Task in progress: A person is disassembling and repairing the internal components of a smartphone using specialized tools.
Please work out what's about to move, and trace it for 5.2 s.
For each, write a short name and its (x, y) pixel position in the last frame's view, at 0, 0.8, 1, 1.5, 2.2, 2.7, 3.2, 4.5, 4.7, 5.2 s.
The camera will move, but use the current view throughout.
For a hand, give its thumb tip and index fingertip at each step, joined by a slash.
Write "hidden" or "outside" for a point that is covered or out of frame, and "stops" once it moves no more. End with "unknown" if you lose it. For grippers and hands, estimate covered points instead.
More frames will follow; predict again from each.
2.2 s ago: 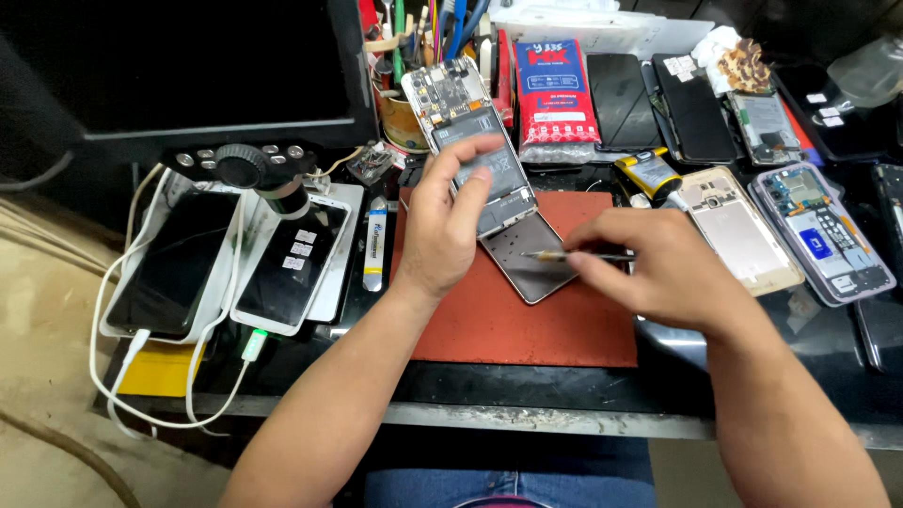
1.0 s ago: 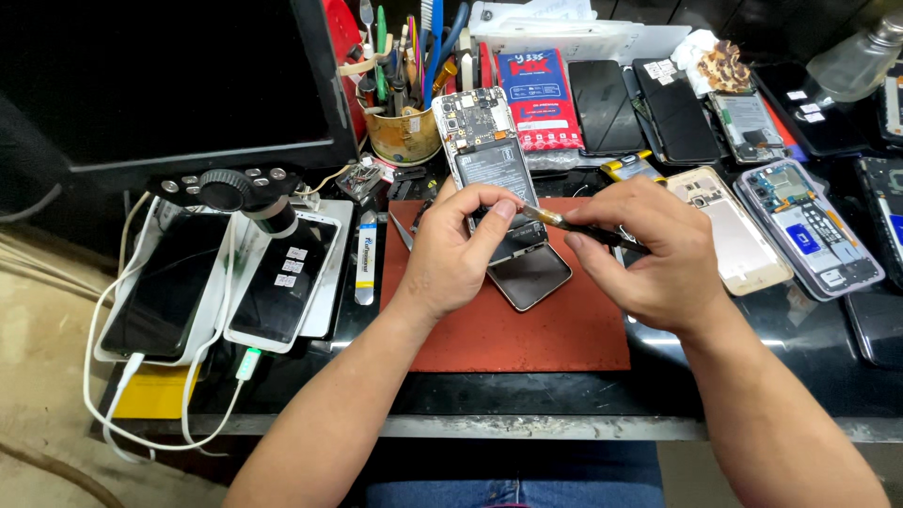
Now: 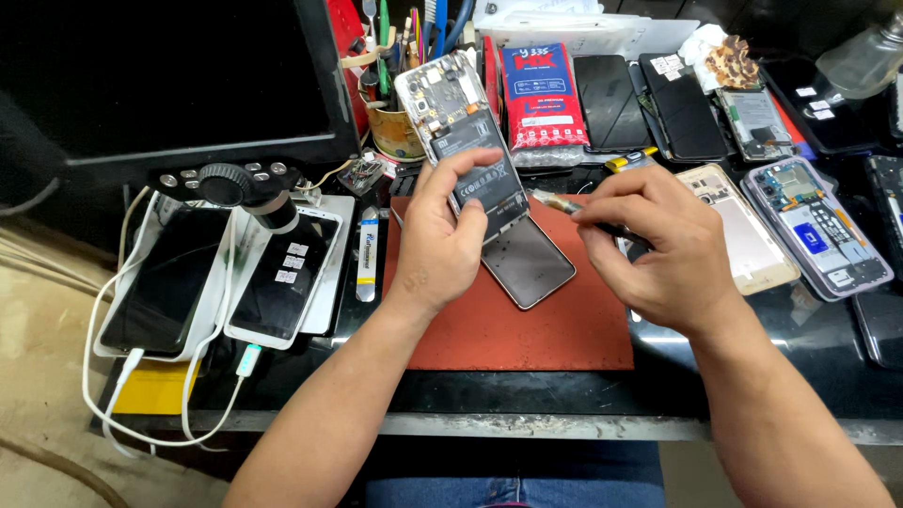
opened white smartphone with exposed battery: (463, 148) (458, 141) (457, 141) (498, 145) (496, 143) (482, 139) (487, 160) (483, 158) (484, 158) (455, 140)
craft knife with dark handle: (581, 213) (583, 217) (583, 218) (575, 225) (570, 226) (551, 219) (566, 215) (568, 228) stops
left hand: (471, 207)/(496, 157) (470, 203)/(496, 154) (470, 204)/(499, 155) (488, 219)/(536, 178) (485, 210)/(531, 163) (480, 209)/(516, 163) (511, 200)/(519, 178) (504, 189)/(516, 192) (504, 193)/(517, 192) (466, 200)/(488, 145)
right hand: (587, 218)/(578, 219) (583, 222)/(567, 211) (581, 221)/(564, 209) (561, 237)/(562, 171) (558, 235)/(552, 196) (563, 226)/(554, 203) (589, 209)/(557, 213) (562, 229)/(552, 211) (567, 228)/(557, 213) (569, 225)/(559, 222)

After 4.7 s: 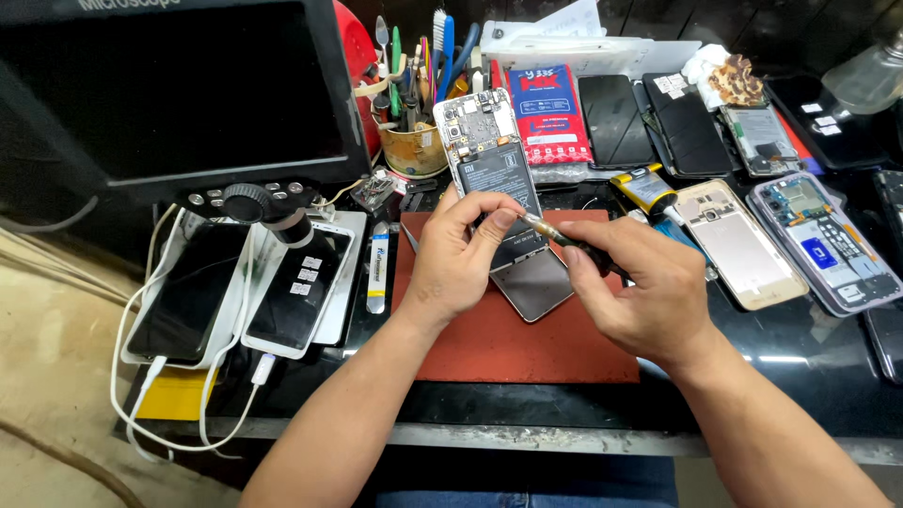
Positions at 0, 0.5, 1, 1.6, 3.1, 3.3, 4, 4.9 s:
opened white smartphone with exposed battery: (490, 176) (462, 160) (469, 155) (498, 158) (488, 176) (497, 194) (509, 171) (539, 265)
craft knife with dark handle: (570, 244) (577, 244) (572, 242) (552, 241) (578, 242) (637, 170) (627, 166) (598, 184)
left hand: (509, 210)/(521, 209) (473, 216)/(493, 164) (479, 218)/(510, 169) (493, 227)/(537, 190) (480, 224)/(500, 157) (472, 219)/(450, 139) (504, 204)/(493, 145) (555, 307)/(556, 248)
right hand: (569, 243)/(559, 229) (572, 240)/(561, 237) (567, 243)/(557, 235) (567, 248)/(557, 220) (590, 239)/(573, 220) (660, 174)/(645, 162) (646, 178)/(636, 164) (613, 190)/(609, 175)

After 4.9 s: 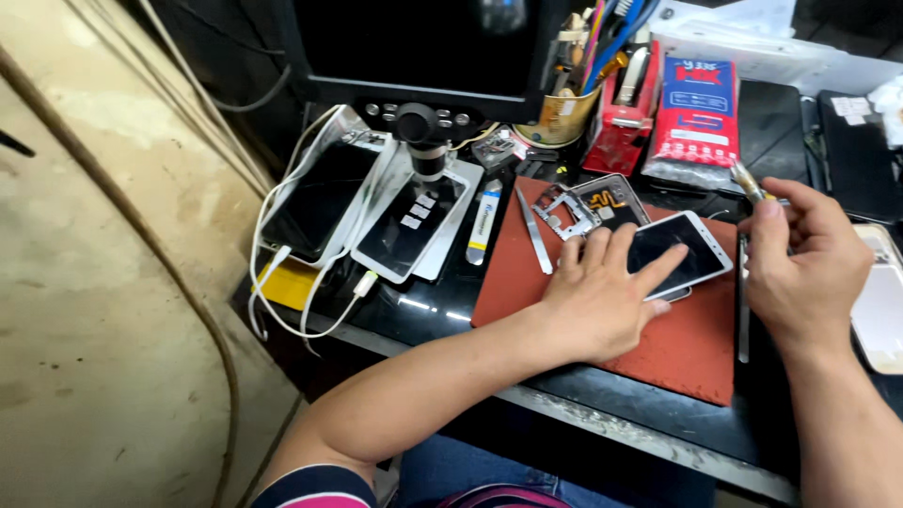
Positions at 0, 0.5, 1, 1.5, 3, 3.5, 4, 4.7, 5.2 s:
opened white smartphone with exposed battery: (663, 257) (630, 268) (630, 268) (630, 268) (630, 268) (630, 268) (679, 267) (620, 160) (596, 168)
craft knife with dark handle: (753, 190) (766, 183) (603, 256) (504, 245) (506, 241) (696, 212) (810, 206) (785, 231) (672, 267)
white phone with three stickers: (415, 223) (415, 223) (426, 204) (425, 229) (433, 223) (425, 204) (423, 220) stops
left hand: (664, 304)/(681, 246) (594, 286)/(580, 221) (442, 244)/(405, 189) (441, 258)/(405, 195) (452, 262)/(408, 194) (438, 240)/(401, 188) (668, 307)/(660, 234) (578, 149)/(634, 150) (556, 153)/(602, 156)
right hand: (771, 201)/(769, 184) (782, 203)/(777, 175) (613, 274)/(605, 249) (471, 244)/(462, 248) (480, 243)/(472, 235) (672, 226)/(666, 202) (797, 222)/(814, 180) (774, 234)/(774, 215) (670, 270)/(664, 256)

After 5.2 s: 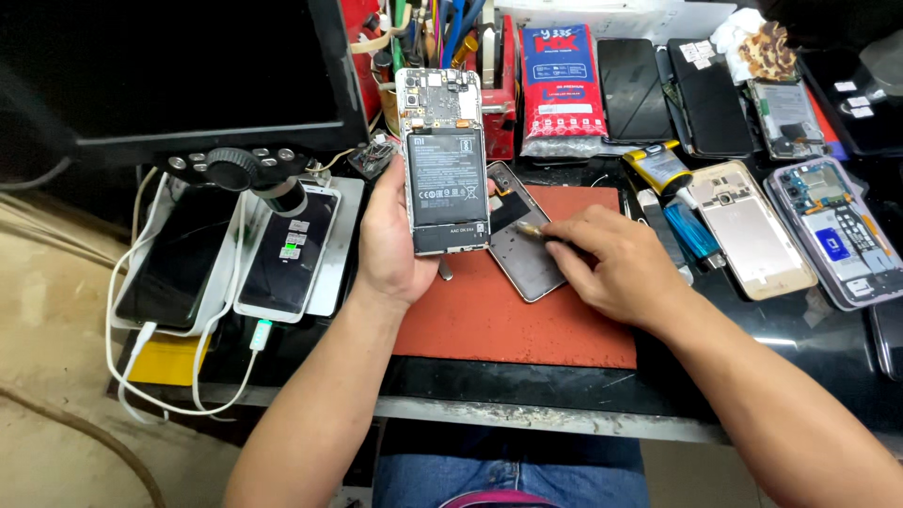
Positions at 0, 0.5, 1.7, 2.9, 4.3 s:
opened white smartphone with exposed battery: (444, 162) (445, 165) (514, 213) (425, 173) (506, 223)
craft knife with dark handle: (553, 240) (533, 256) (586, 222) (581, 215) (598, 230)
motherboard cover bracket: (445, 204) (445, 204) (445, 204) hidden (673, 113)
left hand: (404, 152)/(456, 144) (409, 152)/(455, 144) (515, 215)/(517, 191) (385, 165)/(391, 134) (496, 228)/(492, 173)
right hand: (552, 243)/(544, 230) (535, 257)/(524, 244) (580, 222)/(577, 199) (581, 228)/(581, 206) (680, 162)/(691, 125)

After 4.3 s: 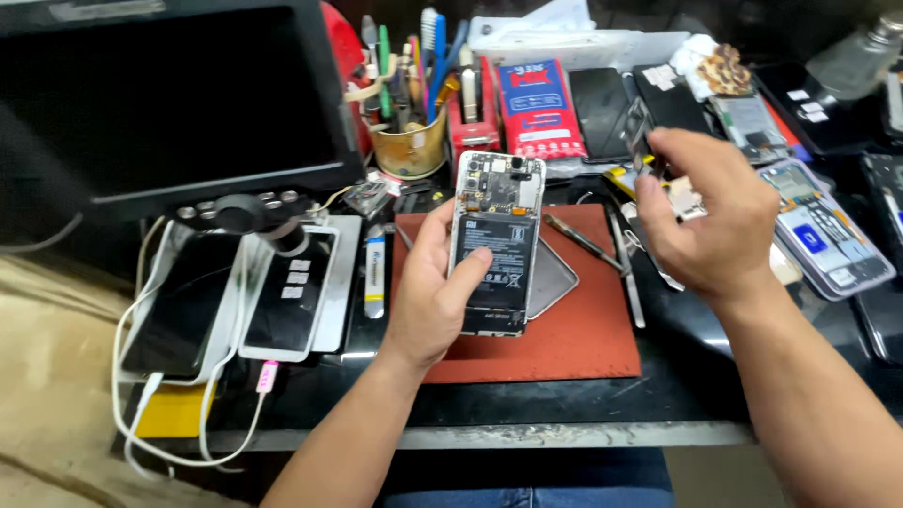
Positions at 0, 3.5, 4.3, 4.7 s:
opened white smartphone with exposed battery: (495, 244) (547, 237) (486, 170) (482, 214)
motherboard cover bracket: (638, 131) hidden (532, 282) (532, 282)
left hand: (486, 249)/(478, 199) (444, 427)/(459, 416) (456, 172)/(457, 161) (477, 209)/(457, 174)
right hand: (650, 175)/(655, 140) (569, 225)/(561, 190) (633, 185)/(624, 181) (608, 244)/(608, 235)

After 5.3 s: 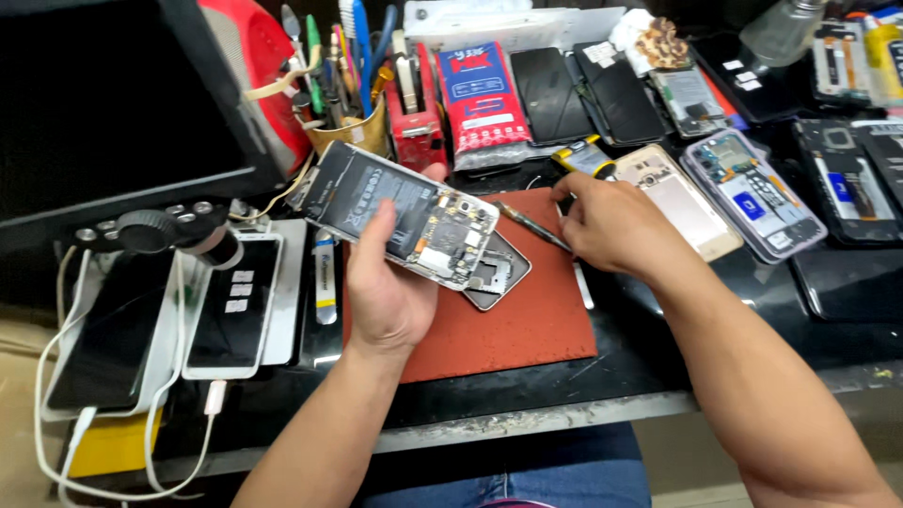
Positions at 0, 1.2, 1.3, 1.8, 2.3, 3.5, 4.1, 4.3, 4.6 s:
opened white smartphone with exposed battery: (399, 214) (393, 215) (393, 216) (395, 218) (416, 229) (421, 229) (423, 229) (421, 231) (430, 240)
left hand: (391, 203)/(394, 166) (394, 206)/(399, 170) (393, 205)/(398, 171) (407, 219)/(408, 172) (458, 246)/(466, 192) (460, 246)/(471, 193) (462, 247)/(472, 193) (457, 243)/(469, 196) (450, 242)/(473, 207)
right hand: (564, 225)/(559, 203) (548, 212)/(547, 208) (559, 215)/(562, 211) (563, 199)/(564, 197) (519, 240)/(523, 243) (517, 246)/(523, 247) (519, 243)/(525, 248) (525, 247)/(528, 251) (548, 220)/(534, 228)

